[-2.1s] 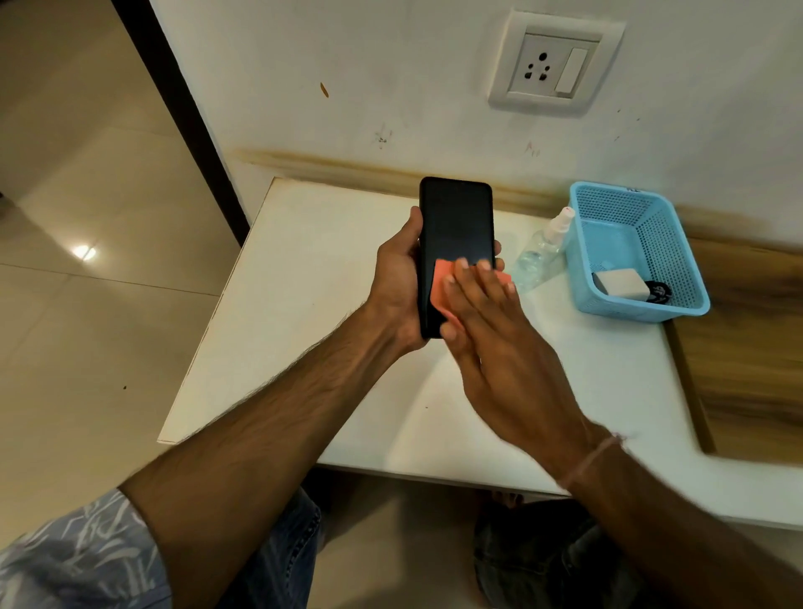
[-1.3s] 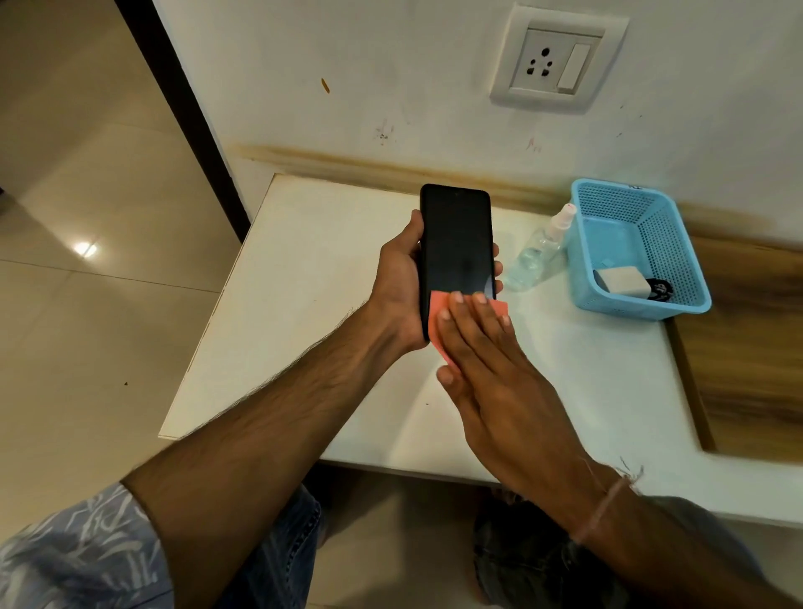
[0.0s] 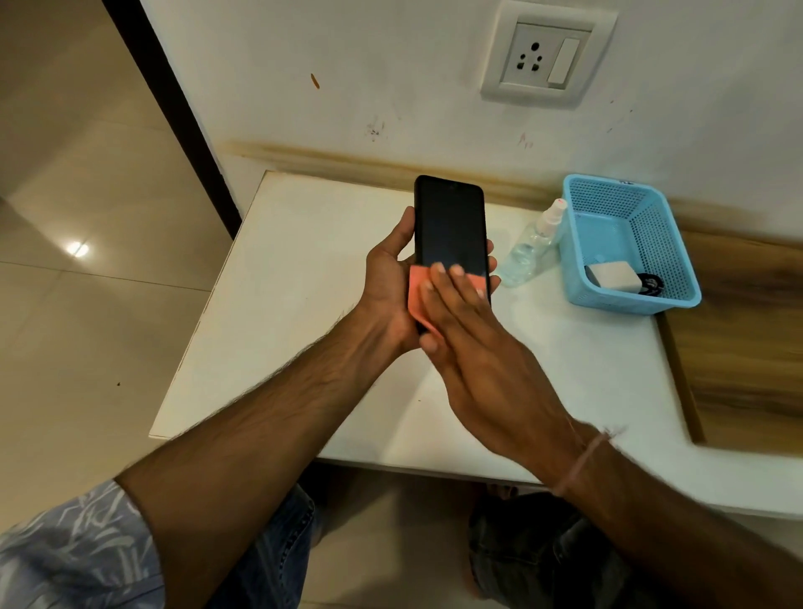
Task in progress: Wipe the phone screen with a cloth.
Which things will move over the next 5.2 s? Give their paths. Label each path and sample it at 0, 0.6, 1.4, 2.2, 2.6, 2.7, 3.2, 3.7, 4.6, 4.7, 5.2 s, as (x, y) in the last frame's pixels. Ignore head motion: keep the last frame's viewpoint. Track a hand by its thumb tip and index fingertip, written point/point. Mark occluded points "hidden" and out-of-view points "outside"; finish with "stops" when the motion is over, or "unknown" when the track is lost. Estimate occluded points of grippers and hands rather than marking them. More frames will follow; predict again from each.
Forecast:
black smartphone: (450, 254) (453, 262) (453, 256) (447, 252) (447, 252) (448, 254) (450, 251) (456, 259) (460, 263) (465, 269) (451, 259)
orange cleaning cloth: (447, 303) (438, 196) (437, 232) (439, 327) (434, 215) (434, 194) (441, 309) (449, 193) (459, 228) (458, 200) (455, 339)
left hand: (423, 211)/(481, 242) (430, 217)/(474, 223) (428, 220)/(479, 228) (416, 210)/(477, 238) (424, 215)/(471, 217) (426, 213)/(467, 211) (420, 213)/(483, 240) (431, 213)/(481, 216) (432, 217)/(482, 231) (437, 222)/(483, 230) (424, 219)/(484, 243)
right hand: (427, 327)/(427, 271) (415, 218)/(420, 175) (418, 248)/(422, 200) (414, 360)/(421, 302) (412, 223)/(418, 182) (410, 201)/(418, 163) (417, 346)/(425, 289) (428, 204)/(437, 163) (435, 237)/(442, 192) (437, 202)/(441, 165) (435, 380)/(434, 320)

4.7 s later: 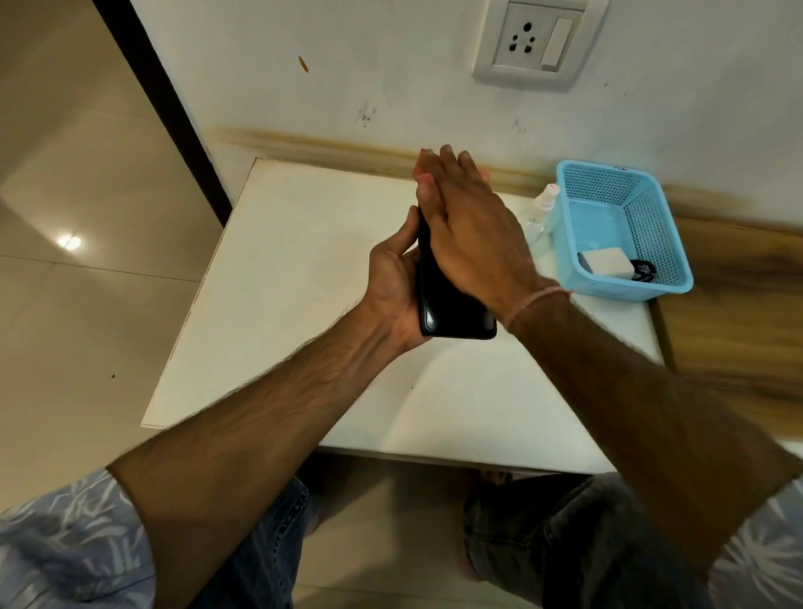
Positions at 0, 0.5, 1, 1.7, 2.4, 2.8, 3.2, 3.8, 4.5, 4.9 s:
black smartphone: (457, 255) (442, 245) (454, 255) (448, 251) (454, 254) (456, 256) (467, 261) (471, 270) (461, 259) (461, 256)
orange cleaning cloth: (449, 185) (446, 325) (447, 197) (444, 314) (449, 187) (457, 191) (462, 186) (454, 190) (469, 195) (472, 189)
left hand: (428, 207)/(475, 216) (415, 205)/(476, 229) (429, 210)/(478, 214) (418, 209)/(482, 234) (425, 205)/(476, 209) (432, 205)/(488, 230) (444, 210)/(503, 233) (451, 215)/(512, 247) (438, 208)/(489, 233) (433, 206)/(482, 228)
right hand: (427, 187)/(432, 149) (425, 366)/(425, 306) (426, 213)/(428, 168) (419, 344)/(422, 288) (428, 209)/(425, 164) (426, 167)/(425, 164) (426, 158)/(456, 193) (418, 150)/(436, 189) (447, 178)/(445, 141) (456, 174)/(460, 127)

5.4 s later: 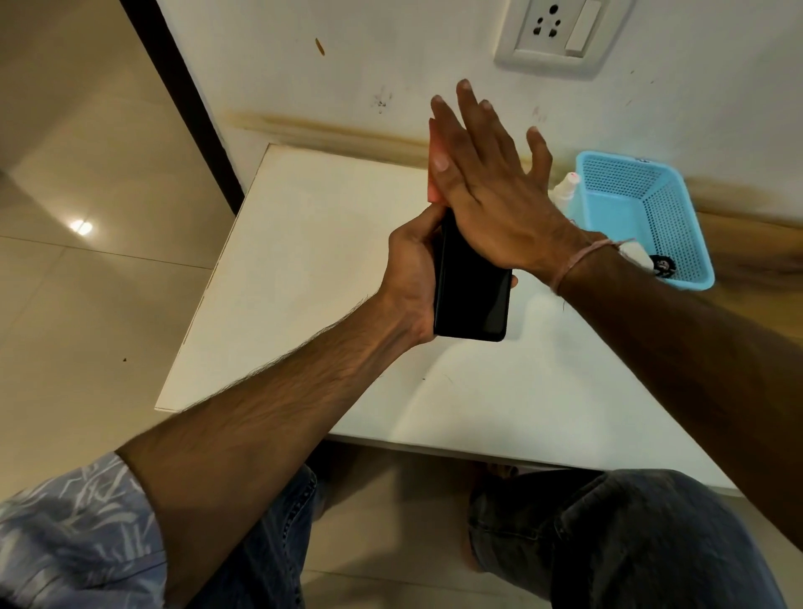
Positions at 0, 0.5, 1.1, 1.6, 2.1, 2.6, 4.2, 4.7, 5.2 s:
black smartphone: (478, 249) (470, 241) (467, 238) (470, 244) (477, 249) (451, 233) (457, 234) stops
orange cleaning cloth: (465, 166) (483, 165) (496, 167) (484, 172) (467, 175) (487, 230) (468, 296) (431, 299) (434, 147)
left hand: (451, 203)/(500, 220) (440, 194)/(494, 212) (435, 191)/(487, 211) (446, 196)/(495, 213) (450, 200)/(494, 218) (410, 192)/(476, 202) (418, 188)/(488, 214) unknown
right hand: (441, 159)/(444, 99) (456, 155)/(465, 97) (475, 159)/(491, 98) (465, 164)/(476, 102) (443, 170)/(448, 106) (475, 232)/(484, 172) (446, 303)/(454, 239) (384, 313)/(412, 238) (389, 144)/(431, 82)

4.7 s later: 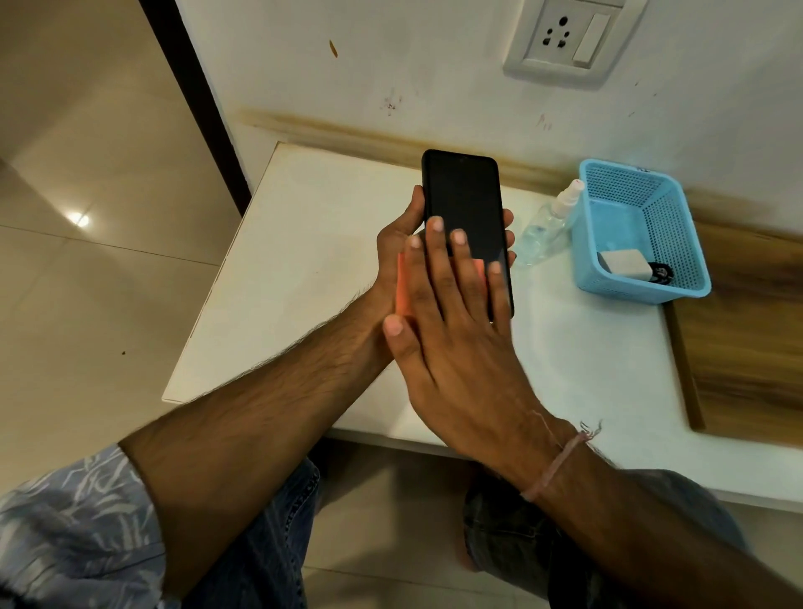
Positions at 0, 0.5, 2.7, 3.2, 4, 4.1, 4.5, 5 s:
black smartphone: (467, 235) (470, 234) (455, 226) (467, 233) (452, 225) (459, 227) (455, 230) (467, 235)
orange cleaning cloth: (440, 298) (446, 150) (465, 297) (459, 264) (464, 322) (492, 294) (454, 323) (439, 250)
right hand: (396, 310)/(423, 239) (403, 146)/(445, 88) (450, 337)/(451, 260) (443, 304)/(439, 238) (471, 345)/(451, 286) (494, 320)/(481, 262) (447, 352)/(436, 291) (425, 294)/(427, 233)

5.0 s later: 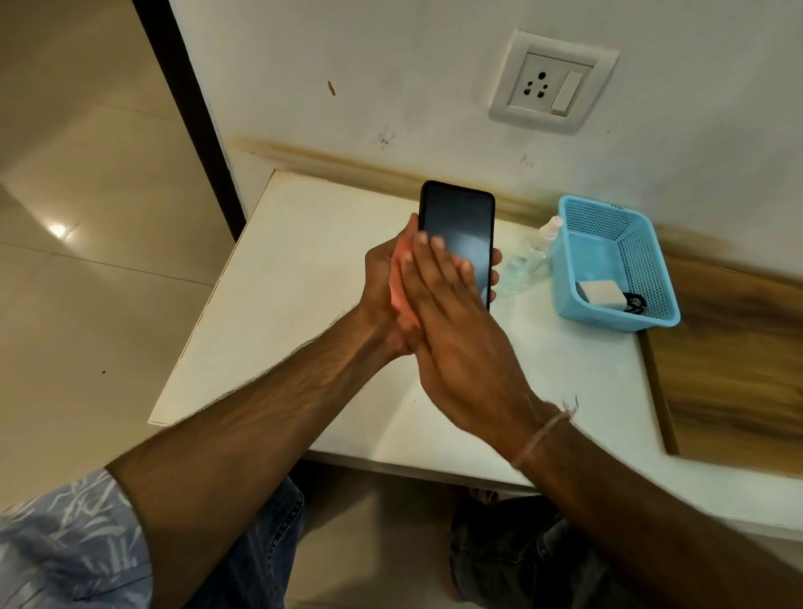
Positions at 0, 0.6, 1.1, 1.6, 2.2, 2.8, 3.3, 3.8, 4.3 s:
orange cleaning cloth: (428, 280) (447, 243) (442, 215) (463, 206) (447, 275) (448, 194) (447, 261) (455, 217) (456, 232)
left hand: (424, 220)/(483, 242) (423, 219)/(476, 236) (426, 230)/(476, 235) (415, 218)/(467, 232) (411, 217)/(474, 242) (424, 217)/(473, 230) (415, 212)/(473, 236) (417, 219)/(472, 237) (405, 214)/(466, 235)
right hand: (415, 321)/(417, 263) (429, 281)/(436, 224) (417, 241)/(428, 188) (434, 221)/(447, 173) (429, 311)/(437, 267) (428, 223)/(429, 172) (430, 302)/(426, 249) (429, 258)/(434, 205) (437, 259)/(442, 212)

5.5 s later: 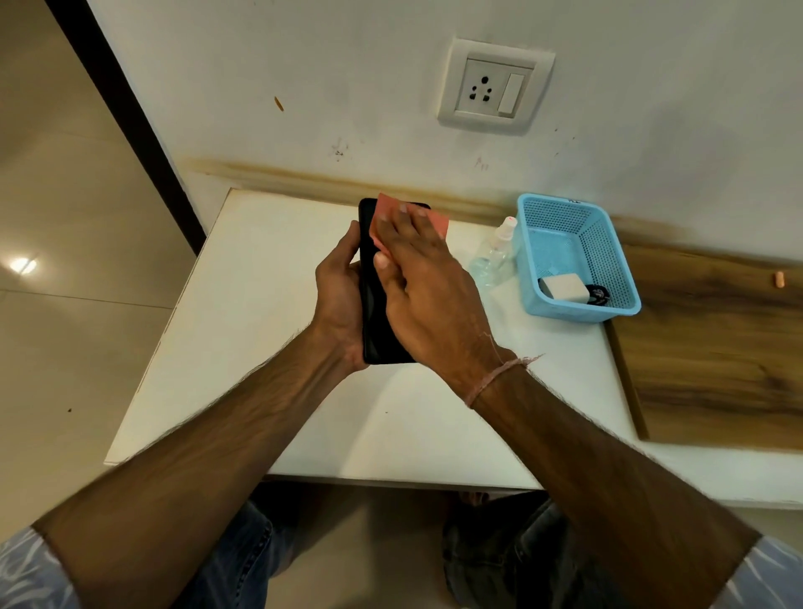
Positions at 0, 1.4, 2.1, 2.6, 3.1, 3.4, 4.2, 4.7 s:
black smartphone: (398, 280) (400, 276) (386, 265) (394, 279) (401, 279) (394, 283) (390, 275) (395, 280)
orange cleaning cloth: (408, 231) (404, 212) (395, 327) (390, 276) (397, 253) (388, 242) (389, 364) (390, 315)
left hand: (361, 226)/(420, 239) (371, 220)/(427, 238) (354, 218)/(423, 242) (363, 225)/(428, 250) (372, 227)/(429, 243) (361, 227)/(421, 242) (358, 224)/(425, 251) (366, 228)/(431, 257)
right hand: (385, 253)/(386, 213) (385, 240)/(384, 191) (376, 353)/(375, 298) (370, 309)/(369, 257) (379, 271)/(378, 224) (365, 272)/(369, 223) (376, 408)/(370, 348) (368, 360)/(371, 301)

